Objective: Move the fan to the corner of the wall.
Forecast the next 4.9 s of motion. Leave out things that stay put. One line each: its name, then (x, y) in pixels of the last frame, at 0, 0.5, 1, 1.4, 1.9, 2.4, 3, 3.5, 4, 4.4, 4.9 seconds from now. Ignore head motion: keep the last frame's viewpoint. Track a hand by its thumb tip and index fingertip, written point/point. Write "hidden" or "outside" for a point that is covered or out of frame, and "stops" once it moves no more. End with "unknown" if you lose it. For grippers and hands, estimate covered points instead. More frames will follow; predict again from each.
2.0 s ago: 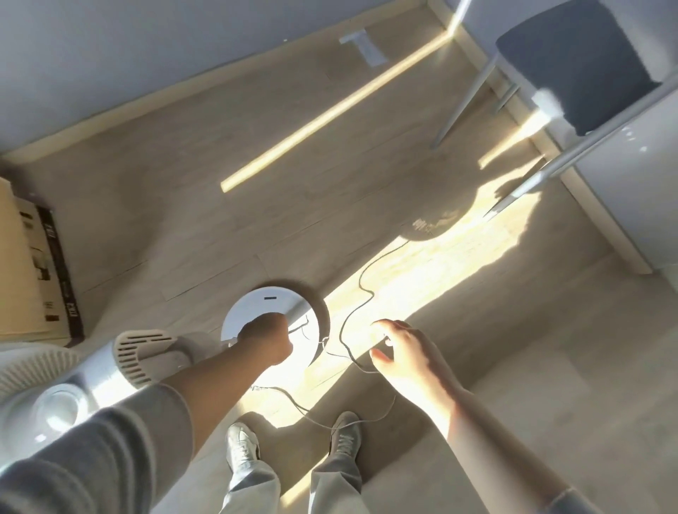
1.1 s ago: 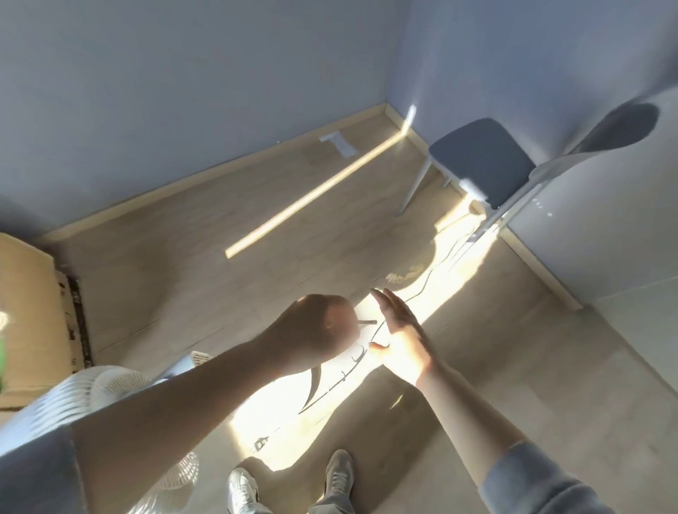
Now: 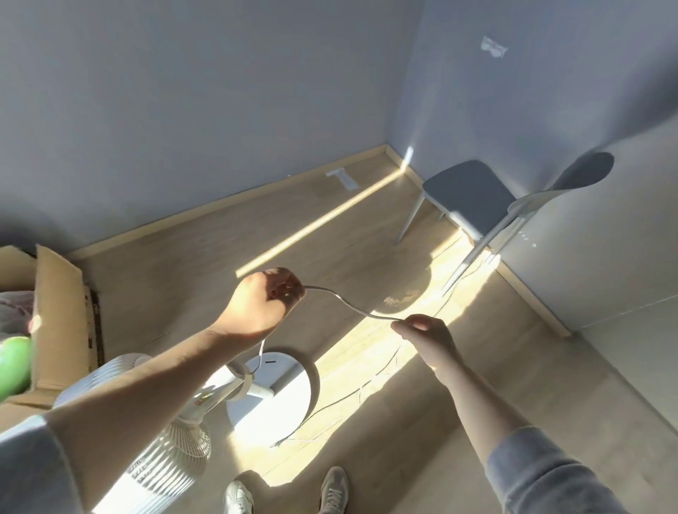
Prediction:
white pedestal fan: (185, 419) (185, 419) (185, 419) (175, 411) (197, 408) (197, 398) (212, 270) (260, 162) (320, 111) (350, 89) (367, 73)
white fan power cord: (355, 307) (323, 254) (246, 301) (252, 312) (259, 307) (254, 305) (302, 164) (349, 66) (407, 32) (436, 14) (442, 11)
left hand: (301, 287)/(304, 294) (245, 327)/(244, 311) (67, 408)/(86, 393) (75, 438)/(84, 412) (98, 431)/(52, 412) (100, 413)/(88, 418) (123, 207)/(104, 233) (200, 62)/(185, 85) outside/(278, 24) outside/(328, 4) outside
right hand: (392, 324)/(403, 338) (339, 270)/(372, 282) (223, 324)/(221, 342) (215, 339)/(217, 335) (221, 351)/(224, 348) (221, 346)/(217, 348) (245, 209)/(238, 210) (302, 98)/(296, 97) (364, 50)/(361, 57) (395, 33)/(391, 42) (405, 27)/(403, 31)

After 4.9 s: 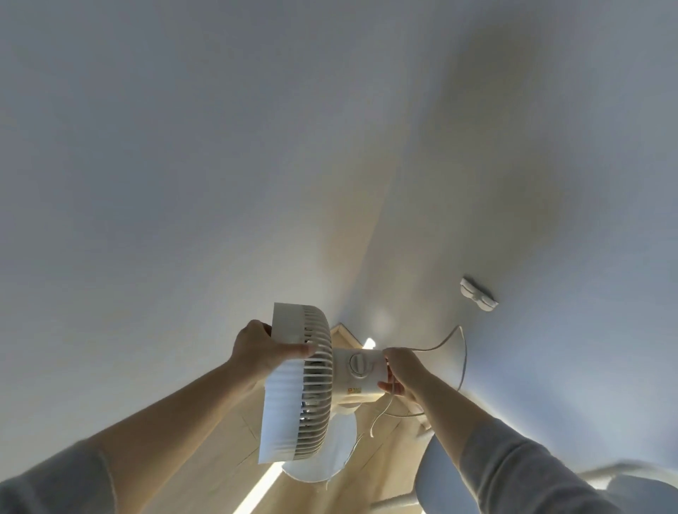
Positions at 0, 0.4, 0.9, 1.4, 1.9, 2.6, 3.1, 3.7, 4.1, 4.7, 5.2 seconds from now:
white pedestal fan: (320, 382) (340, 329) (350, 310) (360, 303) (361, 311) (357, 311) (356, 308) (358, 306) (354, 305) (347, 307) (334, 302)
white fan power cord: (440, 344) (424, 285) (419, 266) (424, 261) (422, 267) (419, 274) (419, 275) (415, 276) (413, 273) (422, 274) (439, 269)
left hand: (318, 349)/(290, 350) (342, 294)/(321, 299) (352, 278)/(333, 283) (364, 275)/(340, 275) (365, 283)/(339, 284) (361, 284)/(335, 284) (359, 280)/(335, 279) (362, 278)/(338, 278) (358, 276)/(334, 278) (352, 283)/(325, 282) (380, 267)/(377, 264)
right hand: (382, 359)/(379, 360) (386, 306)/(383, 307) (389, 285)/(387, 287) (394, 278)/(392, 280) (391, 278)/(390, 281) (388, 277)/(384, 283) (387, 275)/(384, 281) (386, 271)/(383, 276) (382, 268)/(380, 272) (393, 277)/(391, 279) (413, 264)/(410, 277)

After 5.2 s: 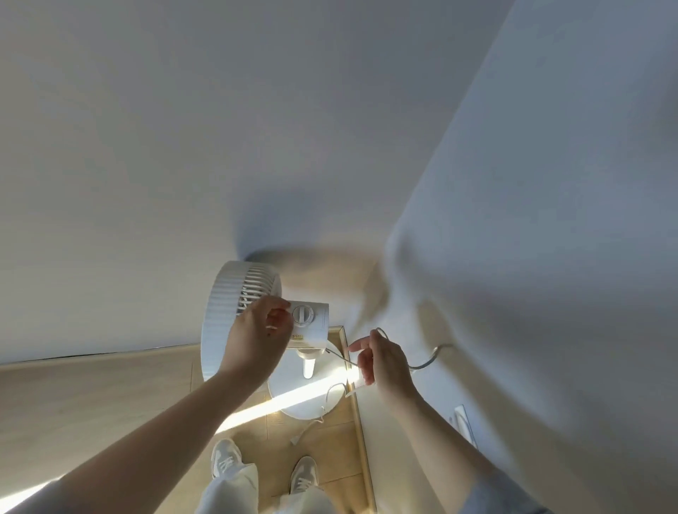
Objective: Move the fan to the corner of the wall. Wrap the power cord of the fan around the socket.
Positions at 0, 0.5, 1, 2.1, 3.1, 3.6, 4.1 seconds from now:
white fan power cord: (413, 368) (369, 381) (382, 429) (420, 432) (395, 420) (421, 407) (446, 451)
left hand: (289, 316)/(291, 307) (334, 362)/(339, 356) (325, 418)/(333, 420) (432, 381)/(431, 371) (381, 397)/(376, 393) (389, 406)/(390, 396) (413, 423)/(412, 423)
right hand: (375, 333)/(352, 353) (390, 367)/(373, 373) (401, 426)/(385, 430) (442, 482)/(423, 484) (419, 436)/(415, 404) (429, 423)/(414, 439) (488, 500)/(477, 477)

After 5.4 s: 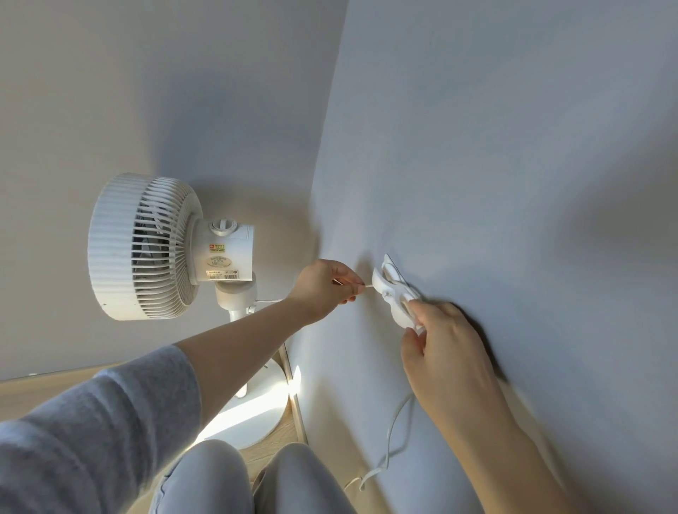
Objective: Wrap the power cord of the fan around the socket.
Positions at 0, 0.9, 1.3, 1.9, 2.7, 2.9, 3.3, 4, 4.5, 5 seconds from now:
white fan power cord: (392, 284) (408, 333) (384, 342) (359, 329) (314, 327) (303, 327) (306, 300) (328, 259) (346, 245) (367, 272)
left hand: (360, 288)/(362, 289) (336, 341)/(341, 336) (323, 369)/(325, 360) (320, 356)/(320, 360) (287, 335)/(284, 342) (284, 332)/(282, 337) (279, 324)/(283, 334) (286, 306)/(294, 317) (290, 292)/(300, 302) (292, 305)/(300, 318)
right hand: (414, 326)/(402, 293) (396, 373)/(398, 331) (390, 362)/(378, 332) (378, 347)/(363, 312) (324, 310)/(313, 310) (310, 331)/(312, 330) (320, 293)/(317, 297) (363, 229)/(360, 239) (399, 223)/(389, 226) (434, 253)/(425, 256)

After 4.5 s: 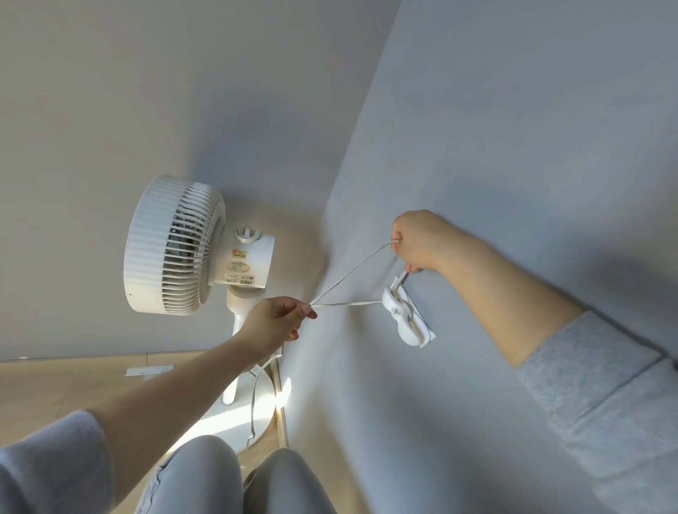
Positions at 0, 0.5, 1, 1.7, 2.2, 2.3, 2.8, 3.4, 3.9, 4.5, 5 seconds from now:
white fan power cord: (362, 265) (382, 291) (383, 355) (361, 387) (340, 361) (336, 357) (326, 351) (312, 326) (329, 288) (351, 265) (363, 273)
left hand: (306, 303)/(313, 313) (310, 315)/(316, 327) (307, 342)/(312, 354) (300, 360)/(299, 377) (288, 359)/(287, 368) (285, 356)/(285, 364) (294, 351)/(289, 363) (285, 343)/(282, 357) (290, 324)/(288, 340) (288, 320)/(292, 330) (283, 323)/(288, 333)
right hand: (412, 251)/(402, 253) (445, 281)/(435, 283) (441, 348)/(425, 347) (406, 382)/(394, 372) (376, 368)/(368, 374) (369, 369)/(360, 369) (349, 345)/(337, 337) (344, 312)/(337, 319) (362, 273)/(358, 281) (401, 248)/(388, 255) (418, 264)/(408, 266)

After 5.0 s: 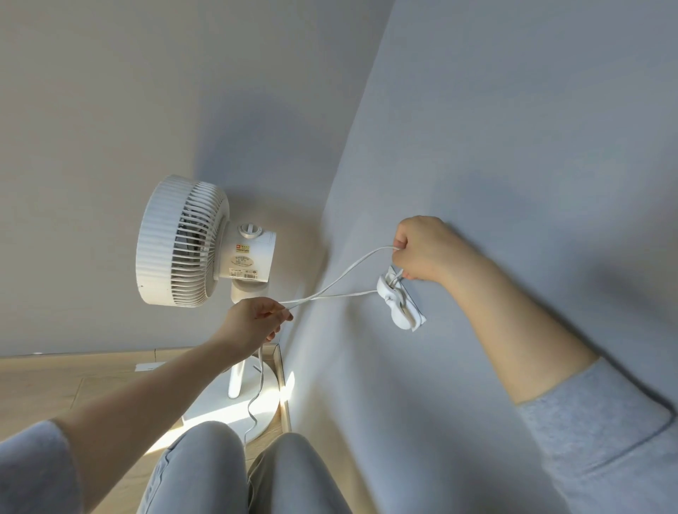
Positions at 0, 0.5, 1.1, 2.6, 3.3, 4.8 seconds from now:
white fan power cord: (358, 262) (354, 314) (357, 340) (360, 350) (347, 307) (315, 289)
left hand: (284, 310)/(289, 319) (282, 331)/(286, 340) (296, 347)/(298, 357) (290, 341)/(292, 356) (288, 327)/(290, 340) (283, 312)/(285, 326)
right hand: (408, 252)/(400, 254) (414, 301)/(414, 305) (417, 333)/(408, 329) (376, 356)/(386, 331) (365, 323)/(375, 295) (347, 283)/(338, 290)

